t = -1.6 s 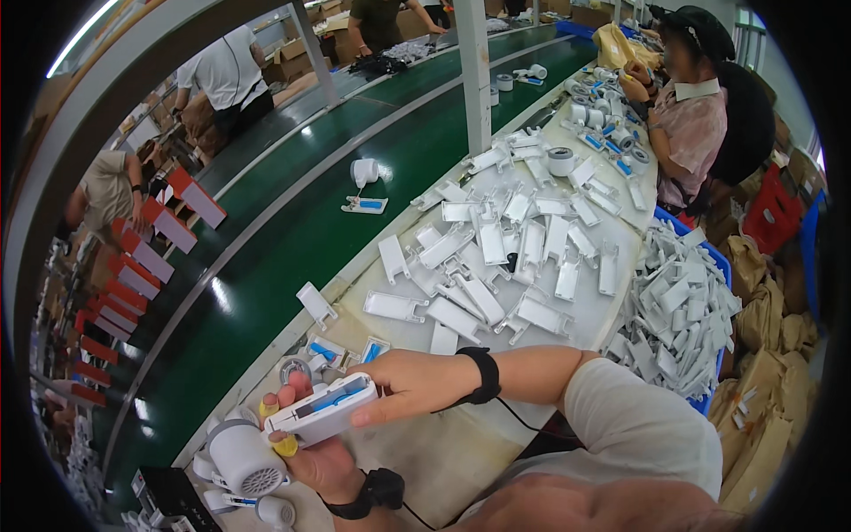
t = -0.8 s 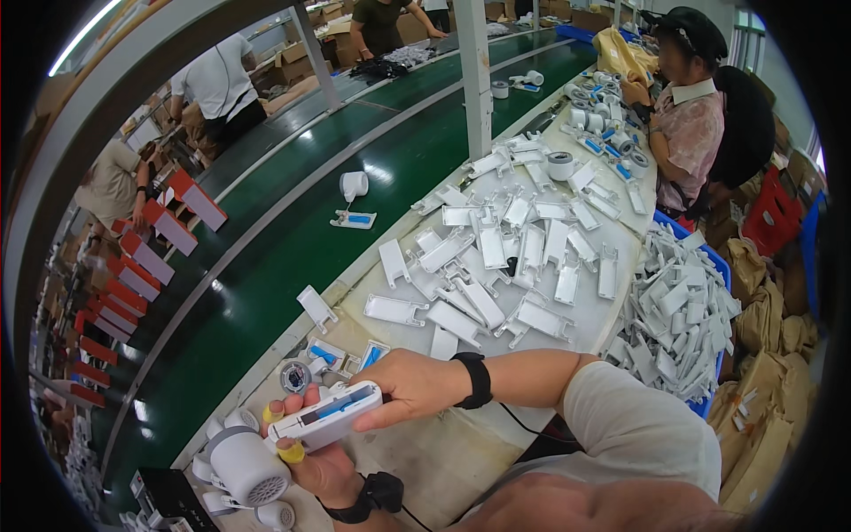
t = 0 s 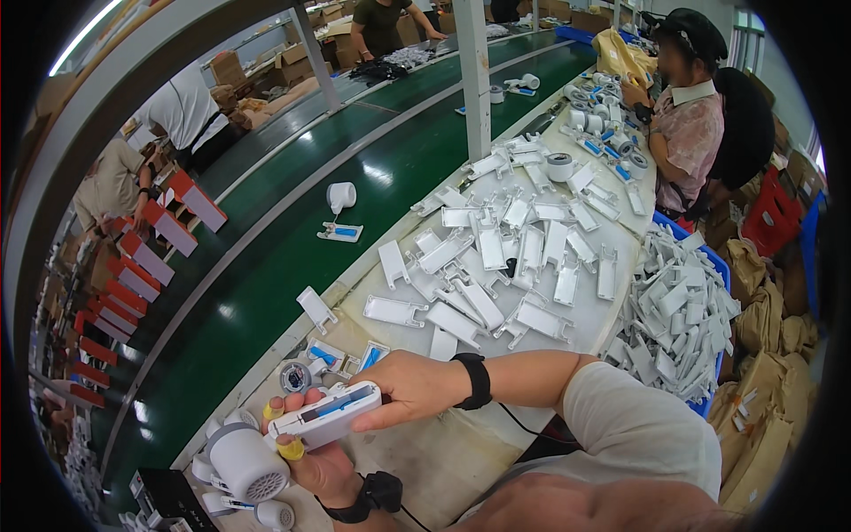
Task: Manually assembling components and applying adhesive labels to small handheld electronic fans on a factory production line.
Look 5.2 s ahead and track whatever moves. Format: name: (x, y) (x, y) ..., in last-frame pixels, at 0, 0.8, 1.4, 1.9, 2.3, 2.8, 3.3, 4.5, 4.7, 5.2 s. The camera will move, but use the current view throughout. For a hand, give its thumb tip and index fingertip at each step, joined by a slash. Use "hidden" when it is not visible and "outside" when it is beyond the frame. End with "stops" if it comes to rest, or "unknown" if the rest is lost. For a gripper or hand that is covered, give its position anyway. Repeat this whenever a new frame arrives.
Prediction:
white handheld fan with blue battery: (293, 434) (307, 423) (303, 425) (305, 420) (313, 418) (309, 420) (300, 420) stops
left hand: (277, 440)/(269, 401) (306, 419)/(297, 384) (296, 423)/(288, 387) (296, 414)/(291, 385) (302, 415)/(298, 382) (304, 418)/(295, 384) (288, 417)/(284, 386) (279, 422)/(280, 388) stops
right hand: (360, 430)/(364, 405) (375, 405)/(362, 387) (372, 411)/(353, 387) (367, 406)/(347, 380) (374, 408)/(351, 383) (370, 417)/(351, 391) (365, 429)/(350, 407) (363, 434)/(343, 409) (361, 434)/(339, 407) (361, 428)/(346, 410)

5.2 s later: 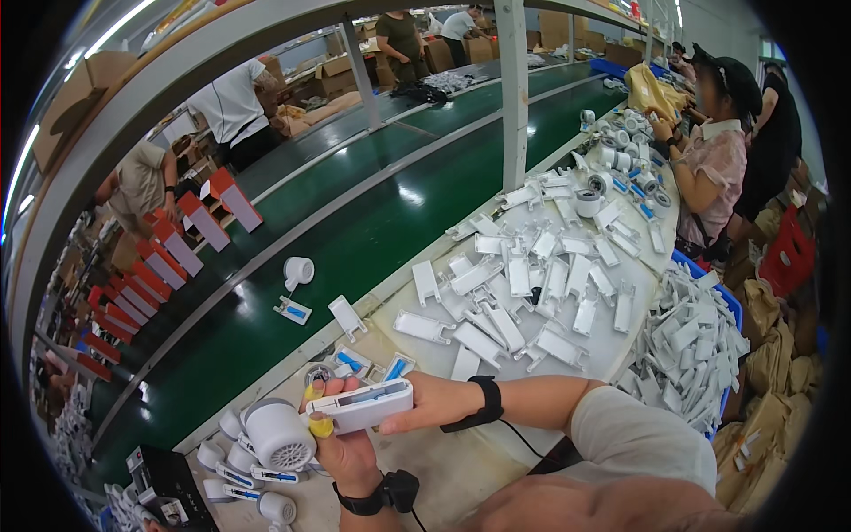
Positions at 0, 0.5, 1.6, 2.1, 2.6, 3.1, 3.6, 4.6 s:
right hand: (384, 431)/(370, 414) (383, 435)/(364, 418) (380, 426)/(368, 404) (383, 425)/(371, 402) (378, 422)/(371, 408) (378, 415)/(366, 401) (380, 422)/(360, 393) (390, 399)/(382, 386)

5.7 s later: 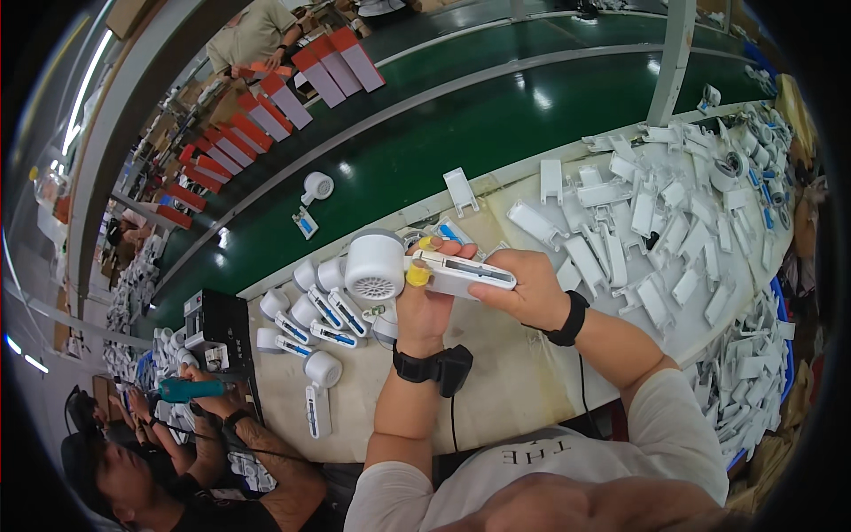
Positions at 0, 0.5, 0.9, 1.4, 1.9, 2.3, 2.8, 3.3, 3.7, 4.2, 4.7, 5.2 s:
white handheld fan with blue battery: (425, 271) (422, 264) (417, 264) (435, 286) (426, 293) (431, 272) (433, 264) (453, 227) (454, 220) (439, 237) (358, 393) (345, 421)
left hand: (414, 260)/(436, 243) (408, 266)/(435, 230) (412, 258)/(415, 227) (470, 267)/(458, 232) (463, 279)/(454, 245) (443, 271)/(447, 236) (440, 265)/(450, 235) (422, 244)/(450, 216) (424, 239)/(452, 212) (445, 253)/(447, 228) (365, 412)/(347, 398) (343, 431)/(329, 423)
right hand: (475, 291)/(485, 280) (473, 276)/(483, 268) (471, 274)/(474, 256) (471, 291)/(468, 252) (474, 301)/(471, 261) (479, 286)/(484, 225) (481, 293)/(492, 268) (495, 231)/(482, 277) (497, 227)/(485, 277) (480, 274)/(477, 267) (486, 279)/(473, 256) (477, 304)/(470, 284)

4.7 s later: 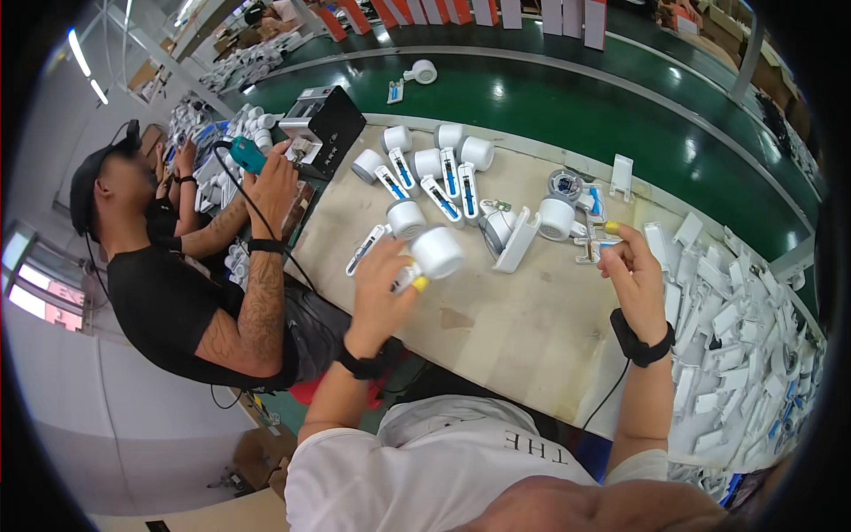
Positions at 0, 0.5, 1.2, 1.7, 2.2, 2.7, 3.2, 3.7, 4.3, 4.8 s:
white handheld fan with blue battery: (423, 263) (379, 281) hidden hidden hidden hidden hidden hidden hidden hidden
white handheld fan with blue battery: (574, 230) (574, 230) (574, 230) (574, 230) (577, 240) (567, 225) (557, 239) (601, 247) (615, 255) (615, 264)
left hand: (413, 284)/(409, 260) (370, 289)/(363, 273) (463, 195)/(468, 167) (708, 84)/(704, 82) (599, 289)/(587, 306) (551, 183)/(577, 184) (545, 198)/(585, 211) (583, 236)/(601, 235) (588, 272)/(592, 264) (598, 284)/(596, 276)
right hand: (610, 253)/(610, 229) (585, 266)/(588, 247) (704, 246)/(707, 235) (604, 274)/(617, 232) (602, 271)/(610, 240) (558, 277)/(583, 230) (578, 282)/(595, 211) (630, 264)/(651, 207) (639, 278)/(657, 221) (632, 275)/(638, 232)

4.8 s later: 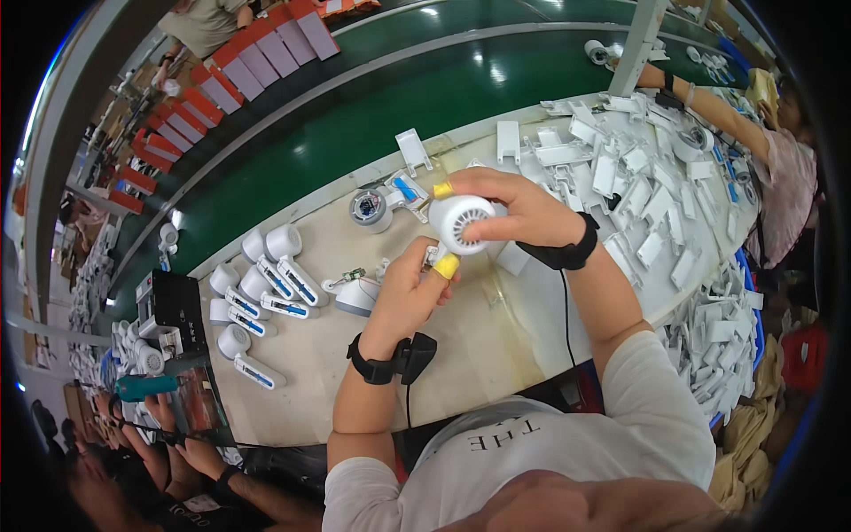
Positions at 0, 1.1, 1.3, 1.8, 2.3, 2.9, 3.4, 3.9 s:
white handheld fan with blue battery: (455, 237) (370, 216) (380, 217) (380, 221) (358, 247) (335, 257) (349, 238) (368, 240)
white plastic handle cover: (513, 258) (513, 258) (515, 248) (499, 227) (423, 235) (390, 256) (391, 250) (414, 249)
left hand: (453, 268)/(448, 259) (379, 221)/(379, 197) (386, 222)/(388, 198) (388, 225)/(389, 203) (394, 237)/(391, 212) (338, 257)/(339, 223) (347, 237)/(344, 212) (364, 236)/(366, 208)
right hand: (471, 238)/(446, 196) (519, 293)/(517, 267) (518, 287)/(517, 248) (497, 249)/(489, 205) (426, 257)/(405, 224) (418, 261)/(423, 248) (416, 277)/(428, 262) (439, 253)/(451, 253)

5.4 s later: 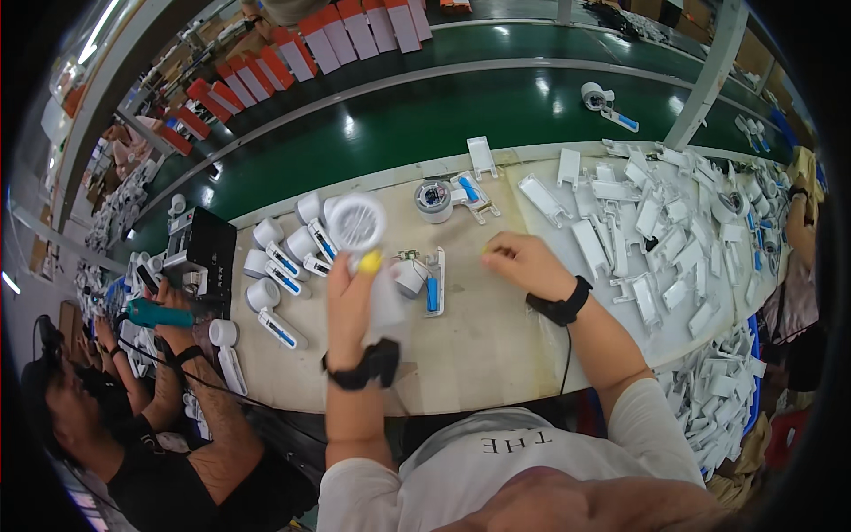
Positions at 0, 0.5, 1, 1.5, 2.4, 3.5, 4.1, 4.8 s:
white handheld fan with blue battery: (368, 255) (315, 308) (316, 316) stops
white fan with open handle and loose wiring: (422, 279) (422, 279) (445, 263) (484, 246) (498, 256) (558, 240) (554, 271) (554, 271)
white fan with open handle and exposed motor: (452, 197) (452, 197) (452, 197) (452, 197) (452, 197) (478, 217) (523, 194) (559, 255)
white fan with open handle and exposed motor: (608, 106) (608, 106) (608, 106) (608, 106) (608, 106) (608, 106) (539, 105) (487, 166)
left hand: (369, 261)/(372, 247) (322, 324)/(307, 313) (416, 249)/(410, 224) (462, 254)/(468, 247) (488, 242)/(493, 230) (468, 222)/(472, 209) (490, 185)/(479, 162) (484, 168)/(508, 164)
right hand: (486, 262)/(490, 262) (433, 302)/(426, 243) (483, 266)/(465, 237) (534, 231)/(525, 202) (521, 231)/(539, 205) (571, 217)/(572, 217) (559, 119)/(565, 105) (518, 190)/(526, 146)

